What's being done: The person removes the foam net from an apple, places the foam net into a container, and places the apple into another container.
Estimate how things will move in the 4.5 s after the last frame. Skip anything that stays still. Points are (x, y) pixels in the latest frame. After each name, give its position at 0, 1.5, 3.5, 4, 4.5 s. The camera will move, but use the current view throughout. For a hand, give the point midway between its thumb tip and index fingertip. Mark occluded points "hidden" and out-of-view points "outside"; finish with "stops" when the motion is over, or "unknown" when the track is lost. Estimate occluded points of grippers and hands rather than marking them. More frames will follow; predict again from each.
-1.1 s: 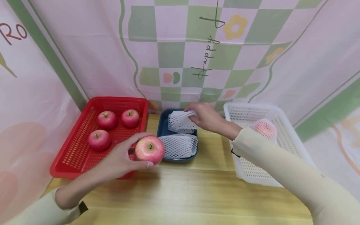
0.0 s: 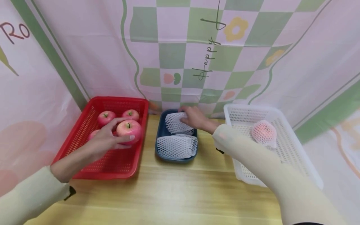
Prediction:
red apple: (129, 132) (123, 134) (129, 136) (128, 137) (125, 138)
left hand: (138, 127) (134, 128) (139, 133) (137, 134) (135, 136)
right hand: (188, 115) (202, 113) unknown

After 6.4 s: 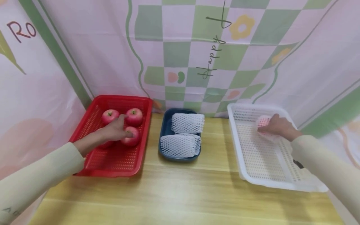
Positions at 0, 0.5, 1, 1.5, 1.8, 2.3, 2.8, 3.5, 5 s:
red apple: (265, 125) (266, 124) (264, 123) (259, 124) (251, 129) (237, 140) (228, 152) (219, 168) (205, 184)
white foam net: (265, 126) (266, 125) (264, 123) (259, 124) (250, 128) (236, 139) (226, 152) (218, 168) (204, 183)
left hand: (138, 125) (140, 123) (146, 125) (152, 130) (155, 133) (161, 139) (170, 147) (177, 163) (197, 181)
right hand: (276, 127) (276, 125) (274, 123) (268, 125) (256, 129) (243, 139) (232, 151) (224, 168) (212, 183)

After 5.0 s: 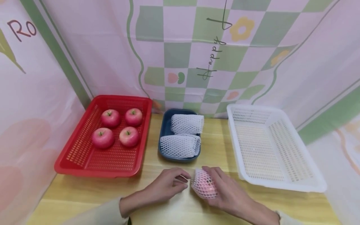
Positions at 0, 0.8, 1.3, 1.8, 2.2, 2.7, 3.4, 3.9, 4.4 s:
red apple: (205, 184) (203, 188) (199, 190) (197, 188) (194, 185) (190, 183) (183, 185) (180, 186) (172, 181)
white foam net: (204, 184) (203, 187) (202, 190) (200, 189) (200, 187) (198, 184) (197, 183) (201, 169) (204, 145)
left hand: (197, 182) (204, 186) (208, 193) (206, 191) (205, 188) (201, 183) (196, 184) (193, 184) (185, 179)
right hand: (211, 183) (208, 187) (205, 188) (205, 186) (209, 186) (210, 185) (216, 182) (220, 168) (225, 145)

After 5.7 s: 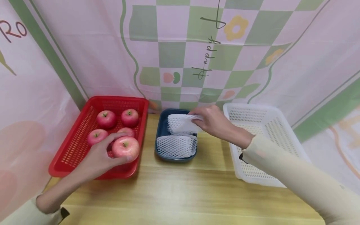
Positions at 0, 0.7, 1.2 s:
white foam net: (183, 123) (178, 123) (175, 127)
left hand: (137, 144) (131, 146) (134, 152)
right hand: (198, 118) (191, 118) (188, 121)

